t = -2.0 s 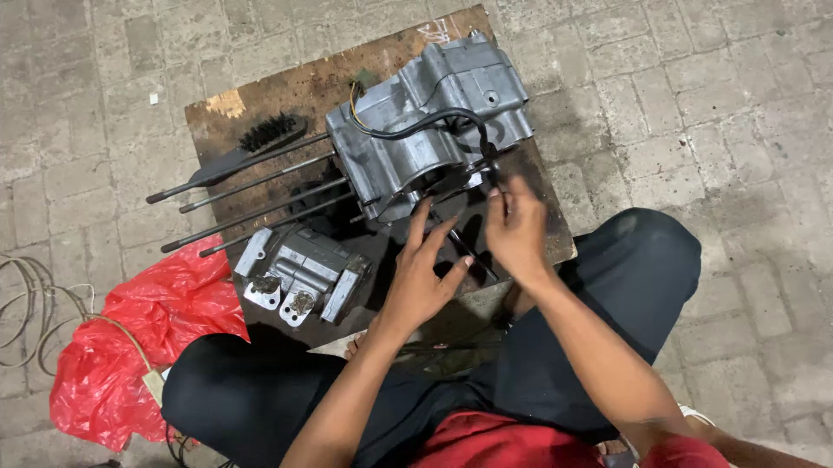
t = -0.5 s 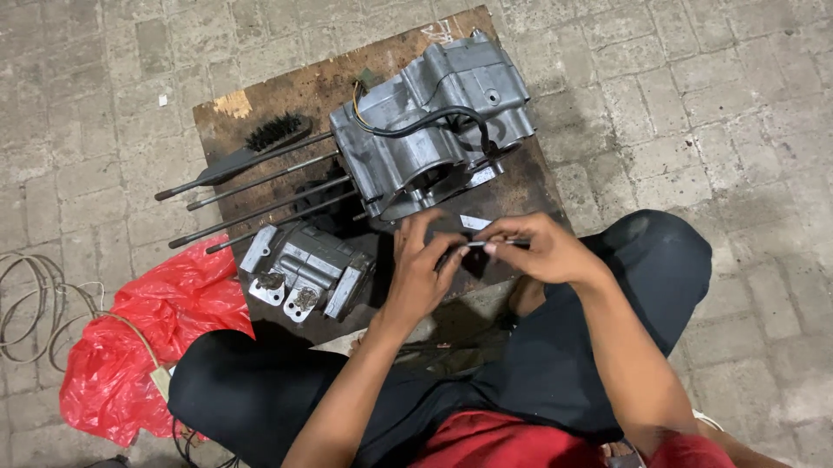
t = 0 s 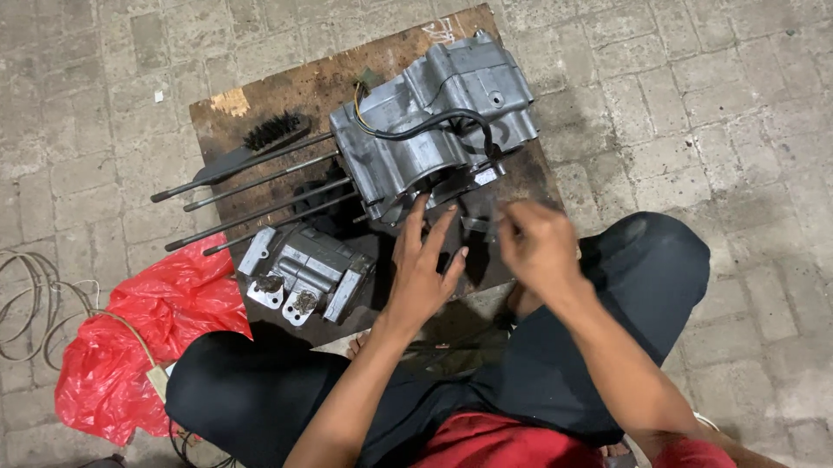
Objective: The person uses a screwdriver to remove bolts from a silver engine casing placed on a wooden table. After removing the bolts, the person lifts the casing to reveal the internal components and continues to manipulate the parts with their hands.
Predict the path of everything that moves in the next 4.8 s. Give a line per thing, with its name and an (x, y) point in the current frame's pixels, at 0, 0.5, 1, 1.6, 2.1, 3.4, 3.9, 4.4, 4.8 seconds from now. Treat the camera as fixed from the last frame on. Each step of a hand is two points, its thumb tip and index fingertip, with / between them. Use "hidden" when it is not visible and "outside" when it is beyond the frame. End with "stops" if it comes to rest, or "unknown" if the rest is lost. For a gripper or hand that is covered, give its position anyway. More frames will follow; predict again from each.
thin metal screwdriver tool: (505, 221) (499, 215) (528, 182) (532, 176) (540, 171) (522, 184) (525, 179) (527, 167) (514, 187)
right hand: (505, 222)/(497, 219) (497, 220)/(497, 223) (534, 195)/(527, 191) (530, 186)/(524, 166) (528, 165)/(523, 170) (505, 178)/(506, 189) (512, 174)/(509, 182) (512, 160)/(510, 174) (509, 171)/(505, 191)

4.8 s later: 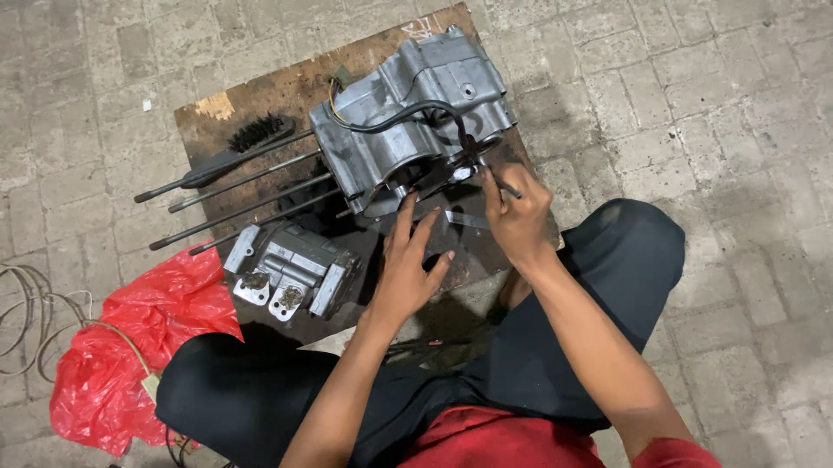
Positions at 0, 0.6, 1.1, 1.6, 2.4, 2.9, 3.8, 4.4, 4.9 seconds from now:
thin metal screwdriver tool: (500, 182) (471, 220) (519, 175) (505, 194) (485, 212) (493, 205) (504, 200) (509, 194) (546, 163)
left hand: (450, 252)/(440, 209) (451, 250)/(440, 208) (450, 250)/(439, 208) (449, 250)/(440, 209) (452, 248)/(440, 206) (450, 251)/(438, 208) (448, 253)/(439, 219) (450, 254)/(443, 222) (451, 258)/(442, 228)
right hand: (494, 167)/(491, 186) (453, 197)/(457, 202) (502, 165)/(502, 174) (490, 182)/(492, 187) (474, 195)/(483, 209) (481, 186)/(482, 198) (498, 181)/(497, 191) (500, 175)/(496, 185) (534, 152)/(533, 156)

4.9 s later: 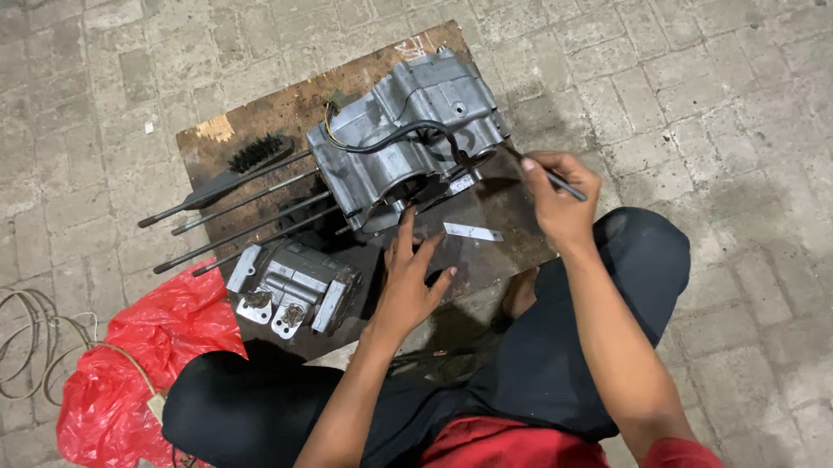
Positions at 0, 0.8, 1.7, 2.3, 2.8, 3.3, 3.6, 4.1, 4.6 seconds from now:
left hand: (453, 268)/(443, 239) (447, 262)/(436, 233) (457, 257)/(440, 215) (460, 262)/(447, 223) stops
right hand: (531, 162)/(531, 166) (518, 165)/(516, 167) (523, 171)/(519, 165) (521, 168)/(520, 164) (530, 158)/(528, 156) (525, 162)/(517, 164) (530, 160)/(525, 161) (554, 160)/(535, 156) (530, 172)/(532, 164)

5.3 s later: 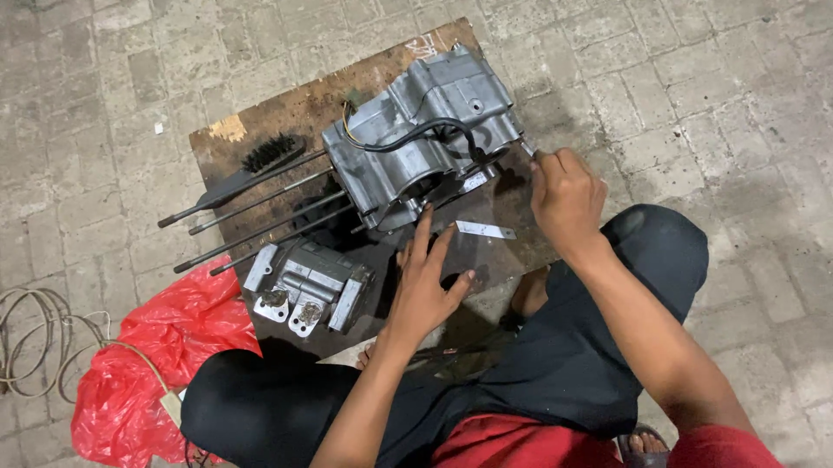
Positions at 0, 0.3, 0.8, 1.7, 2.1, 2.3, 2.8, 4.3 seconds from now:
right hand: (533, 165)/(543, 173) (534, 151)/(548, 167) (527, 158)/(529, 178) (545, 163)/(542, 167) (523, 168)/(529, 178) (527, 164)/(529, 169) stops

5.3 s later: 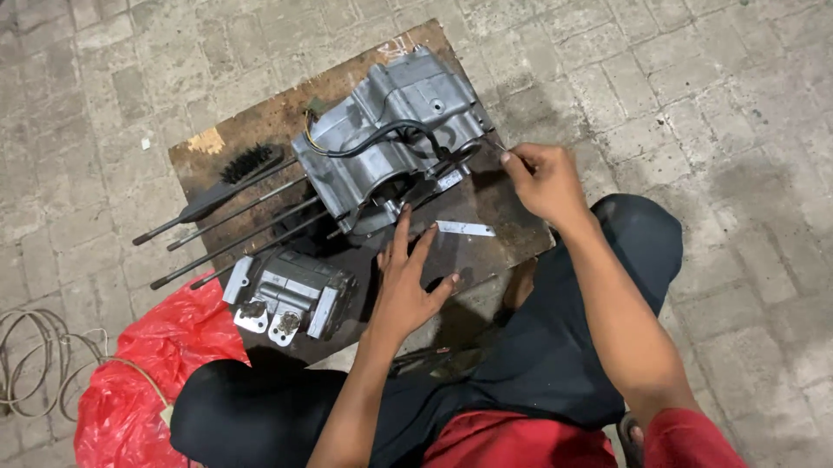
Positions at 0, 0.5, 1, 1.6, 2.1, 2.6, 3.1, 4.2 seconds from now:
thin metal screwdriver tool: (508, 155) (500, 146) (495, 149) (565, 121) (500, 143) (508, 144) (517, 138) (498, 150)
left hand: (455, 273)/(435, 227) (455, 276)/(437, 227) (455, 279)/(437, 232) (456, 278)/(436, 227) (455, 278)/(435, 231) (455, 276)/(437, 230) (436, 258)/(411, 214) (406, 234)/(391, 214)
right hand: (511, 157)/(503, 167) (500, 151)/(494, 164) (492, 156)/(501, 174) (571, 117)/(555, 134) (503, 150)/(502, 170) (511, 149)/(504, 166) (522, 143)/(510, 154) (501, 155)/(494, 160)

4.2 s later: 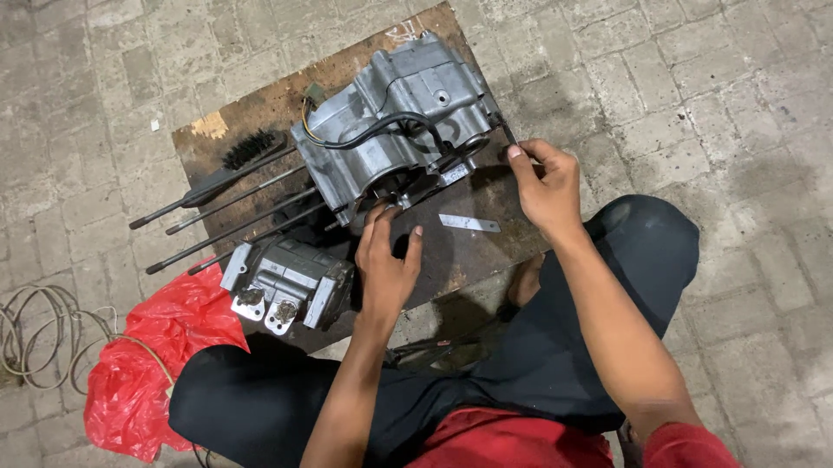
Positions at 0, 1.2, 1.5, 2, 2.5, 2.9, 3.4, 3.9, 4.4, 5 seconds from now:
silver engine casing with long studs: (397, 134) (399, 129) (400, 121) (399, 124) (389, 136) (392, 136) (402, 117) (402, 119) (406, 116) (407, 113)
thin metal screwdriver tool: (514, 144) (520, 94) (510, 100) (533, 114) (516, 147) (510, 171) (527, 193) (487, 191) (503, 185) (476, 160)
left hand: (417, 227)/(402, 206) (369, 202)/(331, 145) (347, 188)/(321, 133) (322, 181)/(317, 107) (359, 216)/(302, 135) (355, 188)/(354, 122) (318, 114)/(336, 64) (327, 111)/(340, 60) (334, 86)/(355, 58) (330, 78)/(348, 50)
right hand: (518, 150)/(510, 155) (453, 169)/(501, 91) (447, 155)/(491, 106) (508, 134)/(513, 123) (511, 157)/(510, 139) (530, 160)/(521, 137) (520, 185)/(529, 169) (474, 188)/(477, 177) (486, 173)/(488, 173) (450, 145)/(453, 143)

